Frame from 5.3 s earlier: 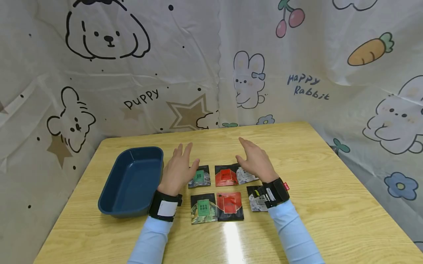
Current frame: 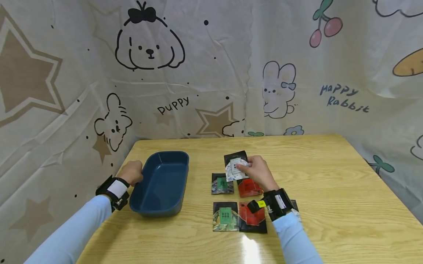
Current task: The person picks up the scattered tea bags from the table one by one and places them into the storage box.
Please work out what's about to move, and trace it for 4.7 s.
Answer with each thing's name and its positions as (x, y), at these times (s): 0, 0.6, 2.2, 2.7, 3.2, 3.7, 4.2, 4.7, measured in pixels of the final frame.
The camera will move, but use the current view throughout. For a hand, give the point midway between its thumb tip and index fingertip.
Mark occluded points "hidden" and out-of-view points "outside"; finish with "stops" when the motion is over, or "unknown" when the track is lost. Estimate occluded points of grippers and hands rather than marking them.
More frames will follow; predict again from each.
white and black tea bag: (237, 166) (223, 168) (207, 166) (198, 168) (192, 167) (185, 170) (176, 173) (170, 174)
right hand: (232, 165) (220, 167) (204, 166) (197, 168) (189, 166) (183, 166) (176, 168) (173, 163)

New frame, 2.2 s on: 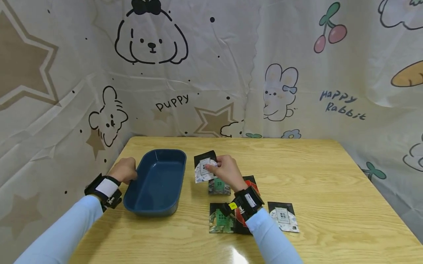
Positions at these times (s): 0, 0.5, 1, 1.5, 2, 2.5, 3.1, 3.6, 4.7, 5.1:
white and black tea bag: (206, 166) (197, 168) (191, 167) (183, 169) (174, 172) (167, 173) (159, 179) (162, 193) stops
right hand: (203, 166) (196, 168) (188, 165) (182, 166) (175, 168) (171, 162) (163, 164) (173, 161) (193, 165) (197, 166)

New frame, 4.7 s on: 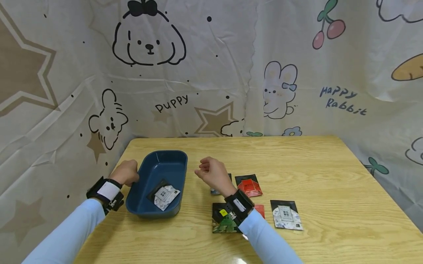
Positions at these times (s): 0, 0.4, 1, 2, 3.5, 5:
right hand: (194, 166) (198, 166) (204, 167) (219, 165) (236, 165) (245, 182)

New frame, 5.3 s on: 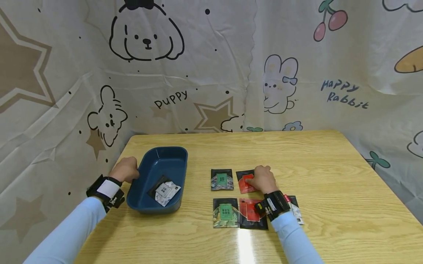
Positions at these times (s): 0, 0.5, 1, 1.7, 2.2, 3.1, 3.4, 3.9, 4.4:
red and black tea bag: (248, 181) (248, 180) (248, 171) (241, 165) (234, 165) (219, 168) (214, 170) (208, 172) (202, 172)
right hand: (245, 179) (245, 173) (243, 168) (239, 165) (230, 164) (216, 168) (211, 169) (205, 170) (200, 170)

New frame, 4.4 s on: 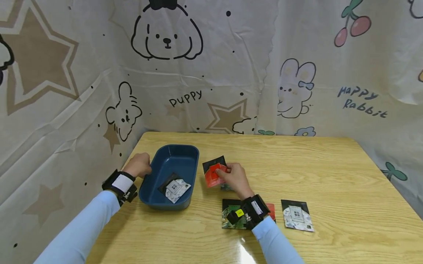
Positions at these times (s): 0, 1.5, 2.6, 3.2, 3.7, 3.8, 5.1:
red and black tea bag: (215, 172) (194, 172) (178, 175) (177, 186) stops
right hand: (212, 169) (193, 169) (178, 170) (182, 164) (184, 166) (186, 166) (213, 170)

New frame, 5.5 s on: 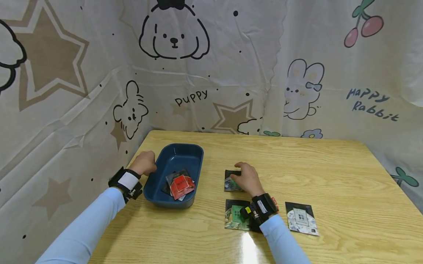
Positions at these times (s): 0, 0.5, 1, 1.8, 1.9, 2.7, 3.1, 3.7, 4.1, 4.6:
green and black tea bag: (233, 181) (233, 181) (235, 183) (236, 183) (236, 182) (236, 177) (236, 173) (232, 171) (228, 169) (223, 170)
right hand: (227, 169) (229, 173) (230, 176) (232, 177) (232, 176) (232, 170) (232, 167) (228, 165) (226, 164) (220, 164)

